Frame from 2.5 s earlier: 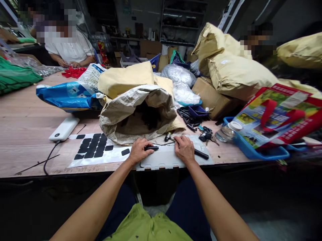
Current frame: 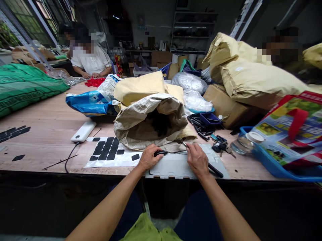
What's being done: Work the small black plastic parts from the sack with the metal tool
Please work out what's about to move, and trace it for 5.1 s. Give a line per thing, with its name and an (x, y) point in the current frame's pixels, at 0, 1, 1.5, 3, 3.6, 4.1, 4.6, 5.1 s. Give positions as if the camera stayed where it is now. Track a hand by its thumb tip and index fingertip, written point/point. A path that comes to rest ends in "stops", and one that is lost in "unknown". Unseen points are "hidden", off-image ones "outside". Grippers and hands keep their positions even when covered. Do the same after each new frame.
small hammer with black handle: (200, 158) (194, 160) (196, 152) (197, 151) (196, 153) (187, 161) (187, 161) (196, 153)
left hand: (162, 154)/(162, 151) (161, 155)/(162, 152) (163, 153)/(162, 152) (168, 131)/(166, 131) (160, 155)/(160, 151) stops
right hand: (188, 149)/(185, 144) (182, 150)/(177, 144) (185, 148)/(182, 145) (184, 148)/(183, 146) (183, 148)/(183, 145) (174, 152)/(170, 147) (173, 152)/(168, 146) (182, 146)/(179, 143)

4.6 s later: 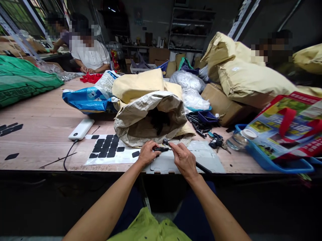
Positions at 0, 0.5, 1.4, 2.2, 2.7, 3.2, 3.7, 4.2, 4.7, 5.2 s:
small hammer with black handle: (187, 157) (195, 150) (193, 148) (193, 148) (193, 148) (195, 149) (186, 158) (188, 160) (197, 147) (195, 149)
black plastic tube part: (160, 149) (160, 150) (171, 202) hidden hidden hidden hidden hidden hidden hidden
left hand: (159, 151)/(159, 149) (158, 151)/(158, 149) (171, 206)/(171, 201) (161, 133)/(158, 133) (160, 149)/(158, 148) (160, 152)/(159, 149) stops
right hand: (173, 149)/(169, 143) (182, 143)/(178, 141) (181, 145)/(180, 142) (181, 145)/(180, 142) (181, 145)/(180, 143) (182, 144)/(180, 142) (173, 151)/(168, 145) (176, 153)/(169, 146) (183, 144)/(180, 142) (183, 144)/(181, 142)

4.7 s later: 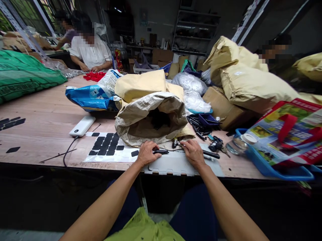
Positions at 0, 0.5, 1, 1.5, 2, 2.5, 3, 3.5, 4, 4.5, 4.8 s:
small hammer with black handle: (196, 149) (194, 150) (194, 151) (195, 150) (195, 150) (195, 150) (192, 154) (185, 162) (196, 151) stops
black plastic tube part: (160, 152) (160, 152) (165, 195) hidden hidden hidden hidden hidden hidden hidden hidden
black plastic tube part: hidden hidden hidden hidden hidden (158, 151) (157, 151) (158, 151) (158, 152) (171, 183) hidden
left hand: (159, 154)/(158, 150) (158, 154)/(158, 150) (164, 198)/(164, 194) (172, 181)/(172, 181) (163, 129)/(161, 128) (160, 153)/(160, 150) (159, 153)/(160, 149) (159, 153)/(160, 149) (160, 154)/(159, 150) (170, 185)/(171, 181) (164, 194)/(161, 194)
right hand: (183, 145)/(180, 143) (183, 145)/(181, 143) (182, 146)/(181, 143) (183, 146)/(181, 144) (183, 146)/(182, 144) (182, 146)/(182, 144) (180, 146)/(177, 143) (172, 152)/(167, 147) (183, 146)/(180, 144) stops

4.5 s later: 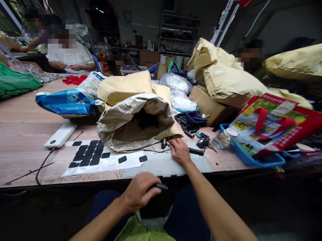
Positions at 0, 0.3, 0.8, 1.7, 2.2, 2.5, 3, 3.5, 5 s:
small hammer with black handle: (183, 148) (183, 149) (183, 149) (183, 149) (175, 156) (172, 161) (181, 152) (182, 149) (183, 149)
left hand: (158, 189)/(160, 184) (156, 198)/(153, 199) (148, 128)/(147, 127) (148, 155)/(148, 152) (149, 155)/(149, 151) (148, 155)/(149, 152) (148, 153)/(148, 152) (145, 149)/(145, 156) (139, 130)/(138, 127)
right hand: (171, 146)/(170, 143) (171, 146)/(170, 143) (171, 146)/(170, 144) (171, 146)/(170, 143) (162, 151)/(157, 146) (159, 155)/(153, 149) (168, 147)/(165, 144) (170, 146)/(169, 144) (171, 146)/(170, 144)

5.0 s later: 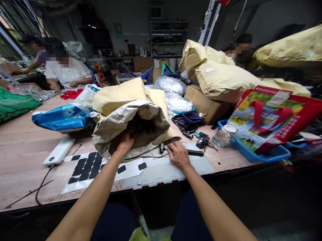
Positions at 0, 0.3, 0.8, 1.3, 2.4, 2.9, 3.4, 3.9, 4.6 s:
small hammer with black handle: (182, 151) (182, 151) (184, 153) (170, 166) (181, 151) stops
black plastic tube part: hidden (149, 159) (149, 160) (145, 160) (149, 160) (166, 214) hidden hidden hidden
left hand: (136, 136)/(135, 134) (149, 160)/(149, 158) (148, 162)/(148, 159) (148, 163)/(149, 160) (149, 161)/(149, 160) (163, 213)/(162, 208) (163, 194)/(166, 188) (155, 119)/(139, 115) unknown
right hand: (169, 150)/(168, 148) (169, 150)/(168, 147) (169, 149)/(167, 147) (156, 162)/(152, 158) (168, 149)/(167, 147) stops

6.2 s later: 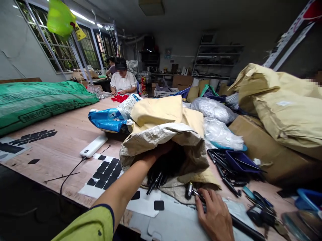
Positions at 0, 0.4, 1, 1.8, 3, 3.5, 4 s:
black plastic tube part: hidden hidden hidden (145, 188) (146, 201) stops

